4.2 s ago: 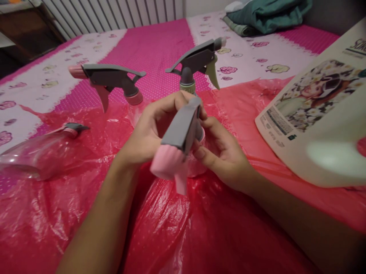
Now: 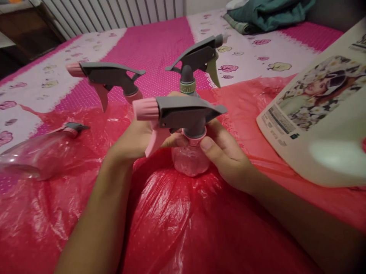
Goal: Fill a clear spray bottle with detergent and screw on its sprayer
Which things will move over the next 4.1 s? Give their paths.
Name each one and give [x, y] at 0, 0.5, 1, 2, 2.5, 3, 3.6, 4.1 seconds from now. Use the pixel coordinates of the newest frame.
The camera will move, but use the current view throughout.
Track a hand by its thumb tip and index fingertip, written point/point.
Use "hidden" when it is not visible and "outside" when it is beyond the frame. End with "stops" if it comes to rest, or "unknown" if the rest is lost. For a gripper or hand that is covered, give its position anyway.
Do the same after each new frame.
grey and pink trigger sprayer head: [183, 114] [183, 116] [182, 116] [182, 119] [184, 121] [187, 123] [186, 125] [173, 127]
left hand: [196, 144]/[191, 128] [194, 143]/[196, 116] [190, 147]/[200, 118] [198, 149]/[208, 125] unknown
right hand: [197, 145]/[185, 125] [196, 145]/[185, 127] [195, 146]/[183, 125] [198, 146]/[188, 125] [196, 147]/[188, 124] [193, 149]/[187, 122] stops

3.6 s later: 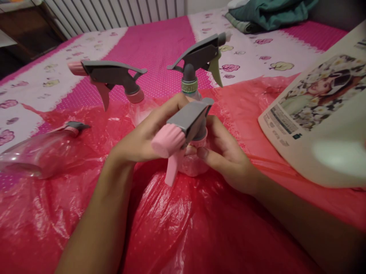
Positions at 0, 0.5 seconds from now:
grey and pink trigger sprayer head: [188, 124] [174, 126]
left hand: [199, 155]/[194, 126] [200, 141]/[194, 119]

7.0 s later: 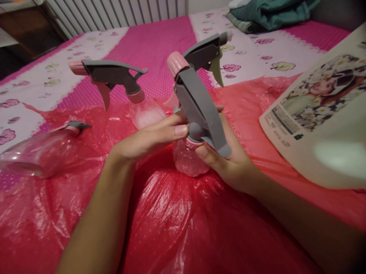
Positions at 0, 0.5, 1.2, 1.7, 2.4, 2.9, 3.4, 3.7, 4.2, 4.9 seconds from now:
left hand: [194, 132]/[217, 110] [194, 133]/[214, 117] [191, 134]/[214, 112] [191, 129]/[212, 122] [193, 128]/[213, 115] [192, 128]/[216, 114] [194, 130]/[212, 113] [192, 130]/[205, 125] [195, 128]/[204, 125] [192, 132]/[210, 117]
right hand: [193, 147]/[188, 121] [198, 140]/[181, 117] [195, 143]/[180, 124] [199, 143]/[179, 122] [193, 145]/[183, 123] [190, 150]/[185, 124] [188, 152]/[184, 125] [188, 156]/[180, 126] [186, 156]/[182, 127] [195, 146]/[180, 127]

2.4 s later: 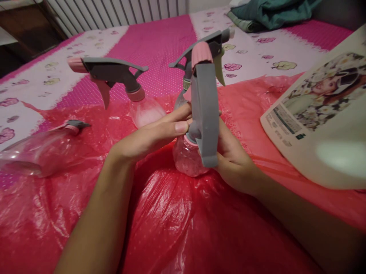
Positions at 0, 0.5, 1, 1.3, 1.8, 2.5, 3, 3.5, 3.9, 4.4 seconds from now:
grey and pink trigger sprayer head: [205, 107] [205, 106] [204, 106] [204, 107] [204, 107] [205, 108] [211, 111] [217, 111] [223, 110] [226, 97]
left hand: [194, 127]/[214, 114] [193, 127]/[217, 113] [195, 129]/[213, 112] [193, 129]/[206, 124] [196, 127]/[205, 124] [193, 131]/[211, 116] [193, 130]/[212, 118] unknown
right hand: [194, 144]/[183, 122] [190, 149]/[185, 123] [189, 152]/[184, 124] [188, 156]/[181, 125] [187, 156]/[183, 126] [196, 146]/[181, 126] [192, 154]/[187, 127] [190, 153]/[192, 128] [189, 153]/[196, 126] [197, 143]/[199, 121]

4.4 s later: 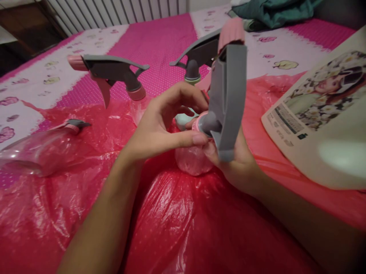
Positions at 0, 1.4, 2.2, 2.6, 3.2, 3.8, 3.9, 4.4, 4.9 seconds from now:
grey and pink trigger sprayer head: [229, 95] [210, 89] [211, 92] [220, 95] [224, 97] [219, 99] [219, 99] [233, 99] [232, 108]
left hand: [213, 145]/[207, 110] [198, 126]/[210, 112] [195, 132]/[201, 130] [194, 129]/[205, 129] [203, 150]/[219, 109] [199, 140]/[205, 120] [199, 141]/[206, 121] [205, 140]/[210, 126] [204, 142]/[207, 128]
right hand: [199, 142]/[201, 120] [212, 135]/[198, 120] [206, 135]/[193, 112] [206, 138]/[193, 115] [205, 142]/[199, 123] [210, 133]/[190, 122] [210, 133]/[190, 122] [210, 131]/[189, 124] [208, 133]/[187, 128]

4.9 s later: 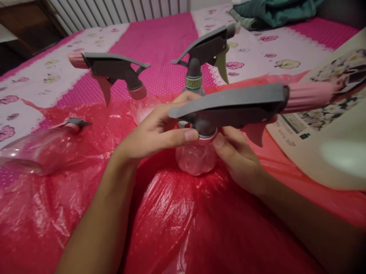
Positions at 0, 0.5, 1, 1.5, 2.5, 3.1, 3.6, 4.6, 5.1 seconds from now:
grey and pink trigger sprayer head: [234, 107] [229, 100] [223, 99] [233, 97] [230, 99] [230, 94] [230, 97] [230, 101] [228, 98]
left hand: [206, 141]/[209, 127] [209, 146]/[214, 118] [215, 148]/[215, 118] [205, 139]/[208, 133] [214, 150]/[215, 126] [203, 137]/[211, 109] [197, 134]/[201, 110] [198, 137]/[206, 117] [212, 148]/[215, 116]
right hand: [210, 132]/[189, 127] [210, 128]/[191, 122] [208, 132]/[195, 116] [213, 130]/[193, 123] [211, 134]/[195, 123] [214, 130]/[193, 124] [210, 137]/[193, 122] [211, 134]/[190, 118] unknown

